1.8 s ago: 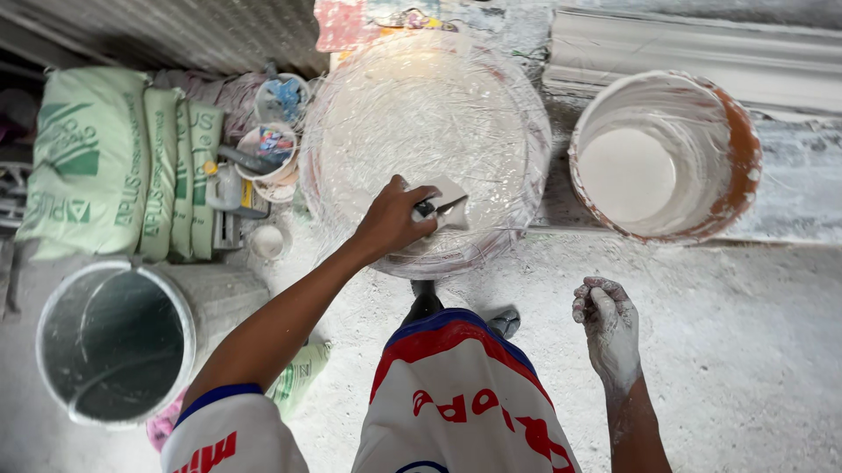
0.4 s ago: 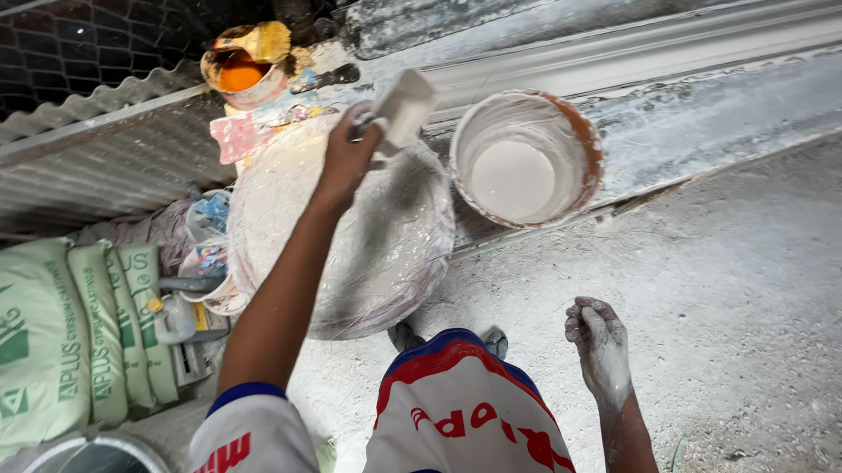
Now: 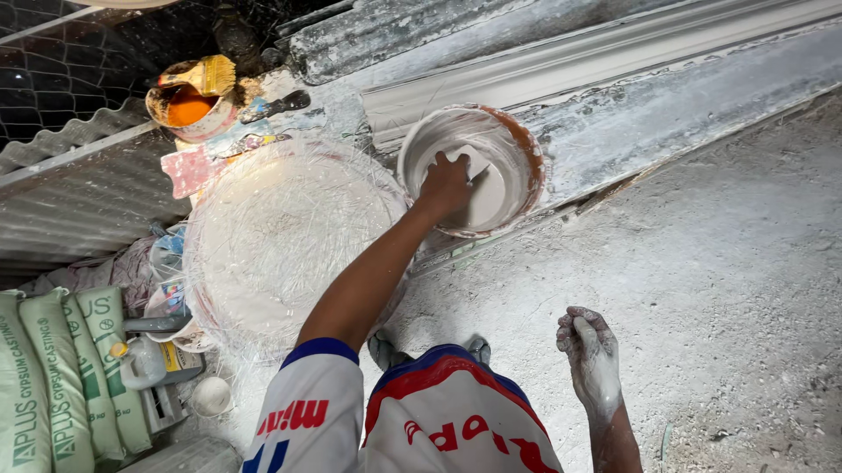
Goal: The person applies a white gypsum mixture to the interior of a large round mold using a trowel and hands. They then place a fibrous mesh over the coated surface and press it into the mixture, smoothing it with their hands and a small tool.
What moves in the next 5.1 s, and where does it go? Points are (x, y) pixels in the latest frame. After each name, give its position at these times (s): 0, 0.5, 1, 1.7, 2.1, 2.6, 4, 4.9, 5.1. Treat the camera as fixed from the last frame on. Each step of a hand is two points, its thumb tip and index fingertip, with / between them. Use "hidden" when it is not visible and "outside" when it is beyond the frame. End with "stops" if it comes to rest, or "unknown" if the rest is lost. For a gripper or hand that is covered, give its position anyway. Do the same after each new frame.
plaster-coated scoop with dark handle: (467, 168) (494, 200) (492, 168) (253, 305) (250, 319) (265, 236) (238, 264) (254, 266) (321, 272)
left hand: (477, 183)/(467, 161) (485, 209)/(481, 195) (467, 186)/(468, 168) (236, 316)/(240, 297) (245, 323)/(244, 308) (264, 246)/(250, 229) (259, 282)/(245, 253) (277, 285)/(256, 260) (323, 284)/(306, 261)
right hand: (581, 320)/(573, 311) (592, 314)/(583, 306) (579, 310)/(571, 303) (474, 315)/(468, 310) (443, 319)/(438, 315) (450, 326)/(445, 319) (454, 323)/(449, 318) (479, 323)/(474, 317) (513, 331)/(508, 325)

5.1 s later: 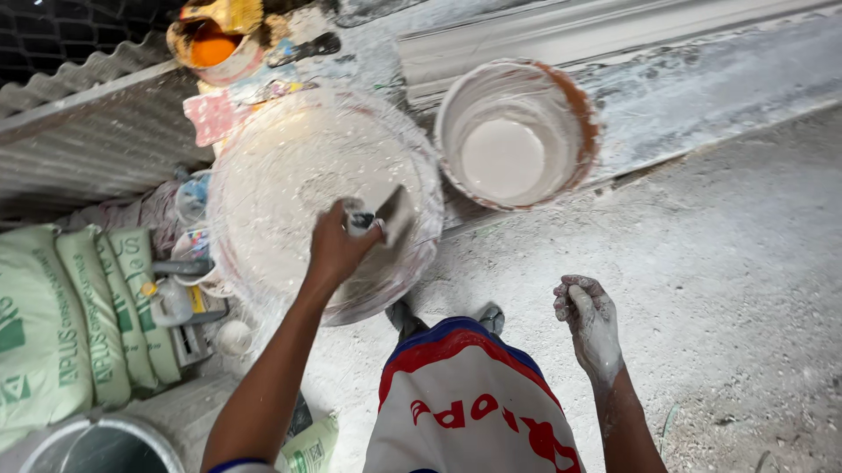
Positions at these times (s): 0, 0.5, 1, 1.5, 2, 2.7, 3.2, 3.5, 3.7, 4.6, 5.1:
plaster-coated scoop with dark handle: (385, 217) (638, 192) (612, 135) hidden hidden hidden hidden hidden hidden hidden hidden
left hand: (381, 231)/(362, 207) (615, 199)/(602, 200) (593, 225)/(578, 210) (230, 325)/(226, 309) (238, 300)/(237, 291) (258, 288)/(258, 277) (263, 291)/(266, 279) stops
right hand: (574, 287)/(567, 280) (719, 343)/(711, 333) (681, 296)/(673, 288) (404, 284)/(401, 264) (294, 291)/(282, 258) (265, 274)/(260, 238) (254, 248)/(258, 213) (267, 225)/(267, 191) (277, 219)/(277, 187) (327, 234)/(337, 202) (331, 218)/(344, 181)

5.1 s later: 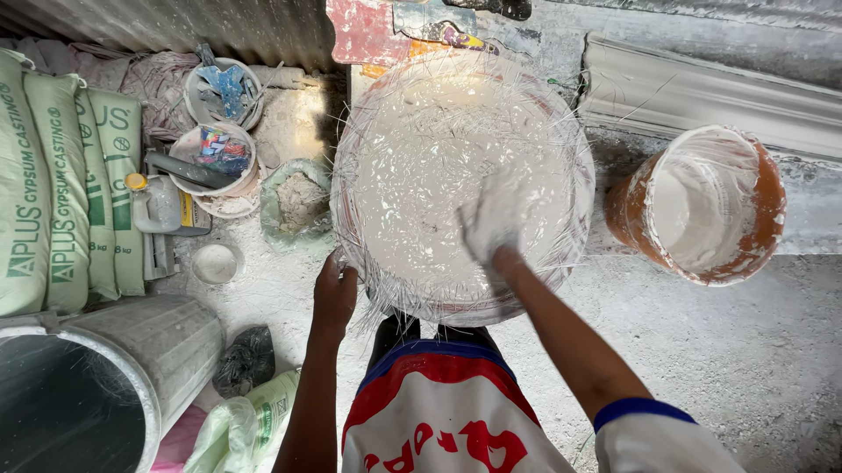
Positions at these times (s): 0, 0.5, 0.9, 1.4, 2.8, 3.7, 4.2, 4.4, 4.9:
right hand: (456, 210)/(484, 171) (446, 195)/(478, 157) (446, 161)/(475, 125) (386, 178)/(400, 135) (437, 118)/(462, 81) (504, 152)/(544, 132) (503, 185)/(544, 171) (501, 192)/(543, 180) (509, 213)/(550, 201)

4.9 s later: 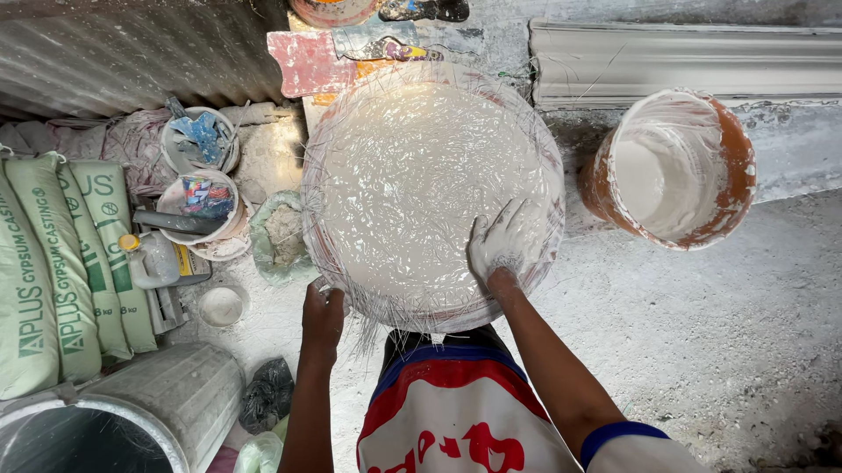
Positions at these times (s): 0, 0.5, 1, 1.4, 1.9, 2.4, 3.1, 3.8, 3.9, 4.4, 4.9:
left hand: (340, 289)/(329, 283) (338, 292)/(331, 290) (325, 325)/(311, 317) (372, 379)/(353, 378) (425, 394)/(404, 393) (435, 373)/(413, 374) (435, 375)/(411, 372) (433, 377)/(407, 375) stops
right hand: (479, 213)/(518, 195) (463, 224)/(494, 193) (473, 267)/(457, 232) (480, 272)/(449, 250) (462, 285)/(428, 268) (422, 306)/(385, 289) (374, 276)/(353, 245) (367, 231)/(341, 196) (363, 230)/(337, 192) (355, 206)/(336, 169) (358, 209)/(348, 201)

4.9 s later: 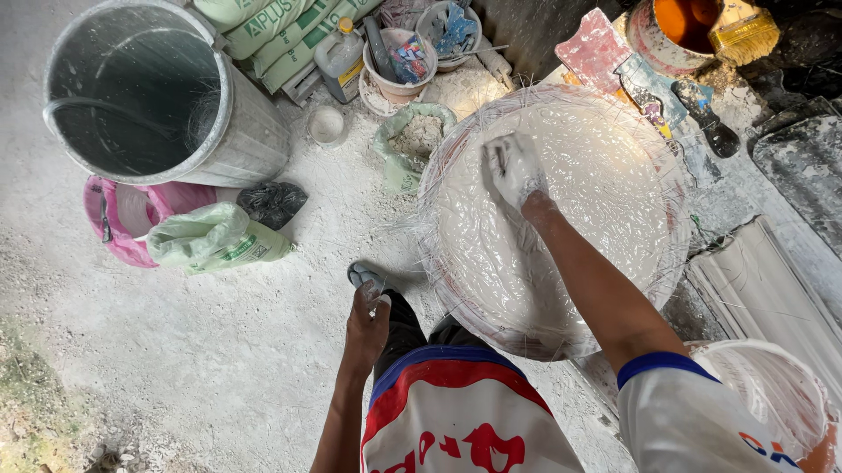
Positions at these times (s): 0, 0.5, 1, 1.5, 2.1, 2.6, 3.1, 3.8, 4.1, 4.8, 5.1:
putty knife with purple and yellow handle: (655, 114) (655, 114) (655, 114) (655, 114) (650, 152) (711, 37) (459, 74) (425, 174) (418, 177) (407, 154) (381, 116)
left hand: (383, 300)/(371, 283) (380, 301)/(370, 282) (396, 135)/(387, 108) (648, 101)/(670, 90) (655, 137)/(656, 140) (707, 68)/(716, 42) (460, 90)/(463, 72) (425, 182)/(440, 166) (421, 190)/(434, 171) (409, 168)/(414, 142) (385, 126)/(383, 112)
right hand: (492, 155)/(493, 145) (510, 147)/(505, 154) (541, 220)/(538, 222) (580, 274)/(585, 262) (581, 325)/(579, 317) (580, 319)/(578, 311) (516, 267)/(518, 257) (502, 242)/(500, 234) (499, 251)/(491, 242) (467, 224)/(469, 208) (428, 203)/(437, 167)

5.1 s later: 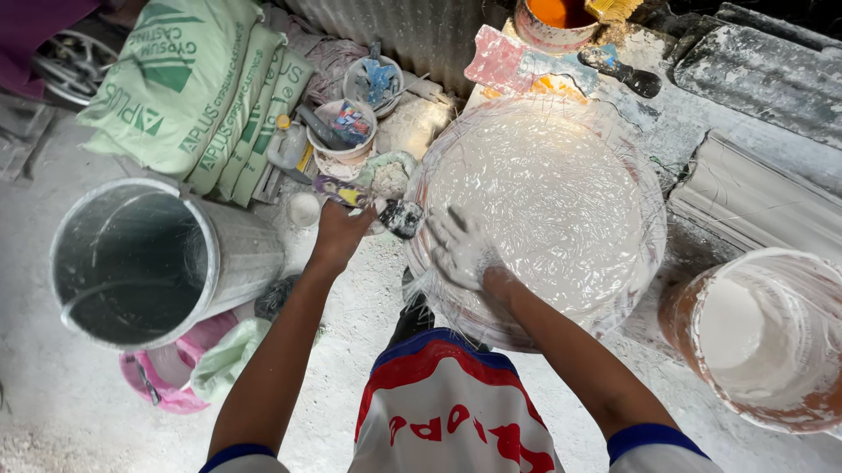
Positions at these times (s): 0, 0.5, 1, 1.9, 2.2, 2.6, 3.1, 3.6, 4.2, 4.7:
putty knife with purple and yellow handle: (368, 204) (392, 190) (456, 149) (400, 101) (391, 111) (399, 108) (369, 97) (498, 110) (465, 180) (438, 172)
left hand: (375, 209)/(368, 198) (394, 204)/(393, 200) (440, 162)/(442, 158) (405, 110)/(409, 93) (397, 120)/(397, 102) (408, 120)/(402, 108) (382, 104)/(376, 89) (482, 119)/(489, 101) (453, 162)/(473, 165) (441, 168)/(453, 165)
right hand: (439, 251)/(433, 216) (430, 221)/(444, 186) (442, 230)/(462, 196) (432, 194)/(468, 171) (417, 187)/(445, 157) (464, 180)/(503, 160) (435, 135)/(461, 107) (466, 198)/(492, 173) (489, 185)/(513, 159) (463, 160)/(487, 131)

